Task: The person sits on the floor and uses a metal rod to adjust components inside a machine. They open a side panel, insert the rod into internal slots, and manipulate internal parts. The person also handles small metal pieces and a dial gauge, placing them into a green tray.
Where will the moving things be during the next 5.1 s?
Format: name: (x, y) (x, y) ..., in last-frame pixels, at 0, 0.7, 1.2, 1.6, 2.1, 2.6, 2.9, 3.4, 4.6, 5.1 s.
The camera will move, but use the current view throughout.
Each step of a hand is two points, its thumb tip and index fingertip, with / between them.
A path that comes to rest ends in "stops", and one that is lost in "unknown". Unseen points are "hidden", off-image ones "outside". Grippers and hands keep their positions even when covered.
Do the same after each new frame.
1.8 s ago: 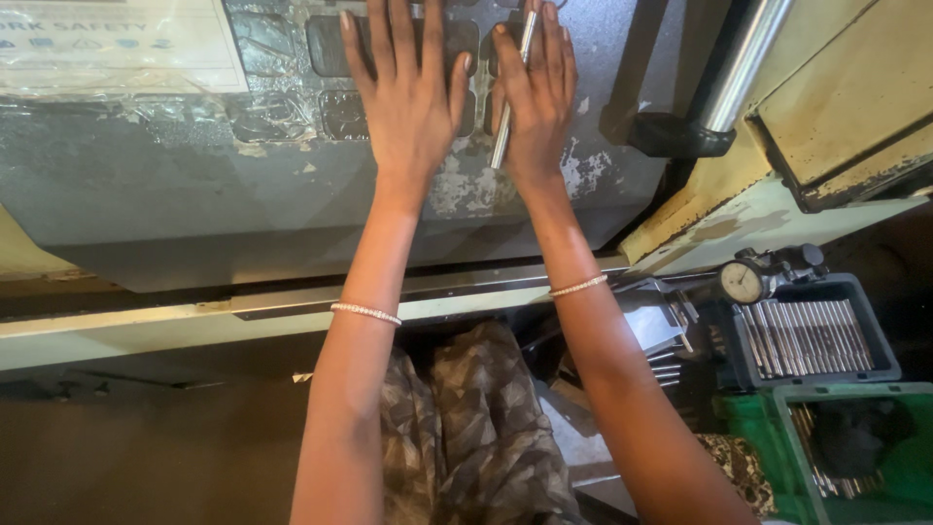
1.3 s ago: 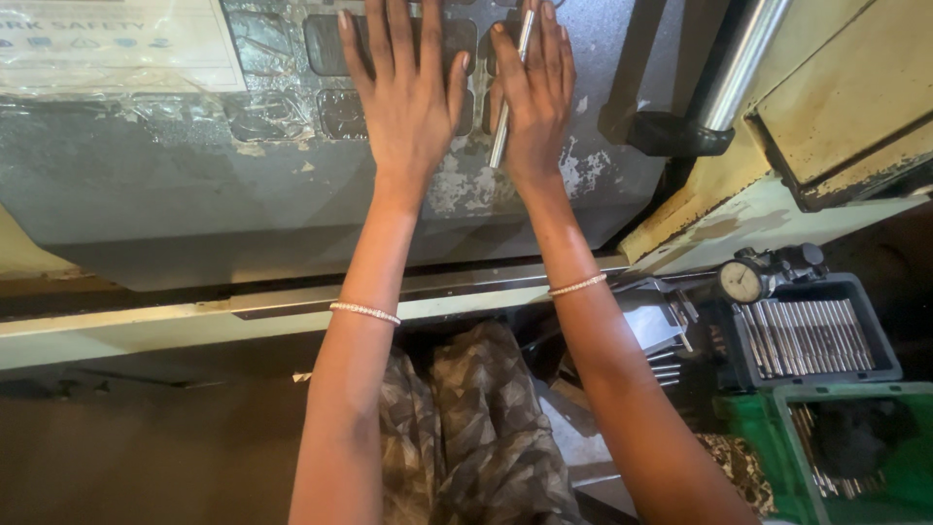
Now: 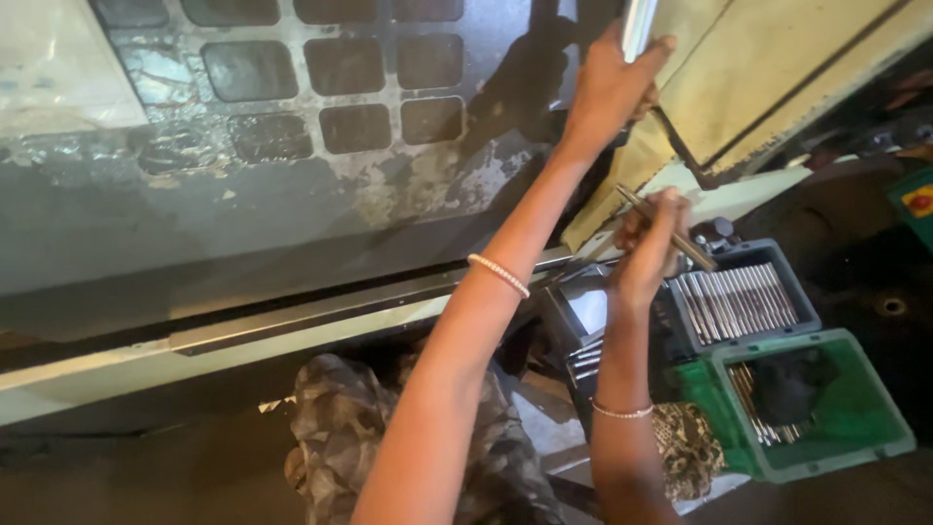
grey sliding machine door with steel handle: (432, 121) (313, 133) outside outside outside outside outside outside outside outside
plain steel rod: (666, 227) (675, 221) (569, 206) (397, 183) (267, 123) (251, 95) (236, 101) (225, 75) (212, 61) (211, 75)
machined steel rod: hidden hidden hidden (190, 47) (190, 47) (190, 47) (207, 39) hidden (233, 27) (230, 94)
left hand: (671, 37)/(654, 37) (550, 47)/(532, 53) (206, 43)/(188, 45) outside (21, 76)/outside (25, 72)/outside (23, 72)/outside (39, 69)/(10, 70) (29, 75)/(8, 84) (39, 78)/(4, 73)
right hand: (672, 195)/(652, 206) (660, 181)/(635, 194) (586, 166)/(551, 176) (427, 129)/(405, 150) (282, 83)/(269, 93) (302, 74)/(290, 83) (282, 70)/(265, 78) (254, 82)/(260, 92) (240, 88)/(246, 86) (236, 81)/(241, 90)

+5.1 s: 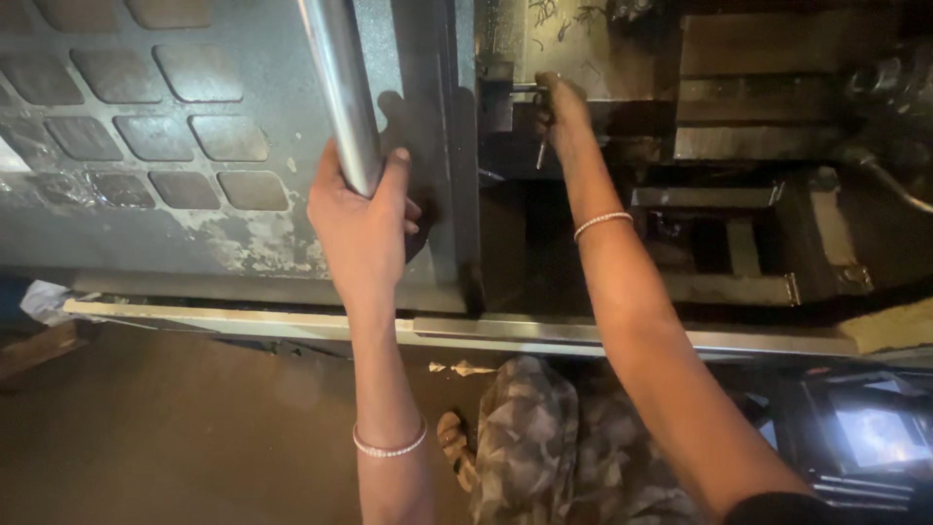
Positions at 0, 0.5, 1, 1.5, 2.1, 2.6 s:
grey sliding machine door with steel handle: (254, 191) (242, 210) (257, 228) (334, 244) (611, 254) (810, 228)
machined steel rod: (544, 143) (538, 171) outside outside outside outside
left hand: (399, 150)/(379, 140) (399, 169)/(384, 163) (386, 185)/(377, 172) (481, 190)/(475, 182) outside/(892, 195) outside
right hand: (542, 72)/(544, 81) (554, 100)/(547, 121) (703, 203)/(673, 209) (786, 310)/(794, 297) outside outside

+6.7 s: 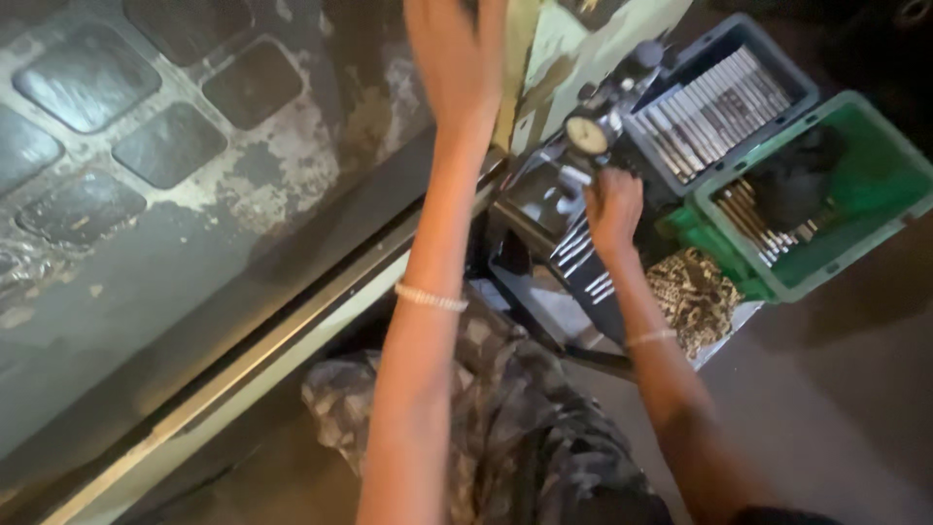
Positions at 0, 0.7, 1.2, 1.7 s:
small metal snap gauge: (577, 178) (549, 240) (530, 242) (537, 245)
right hand: (586, 189)/(595, 185) (554, 254)/(560, 238) (579, 228)/(573, 219) (568, 253)/(572, 235)

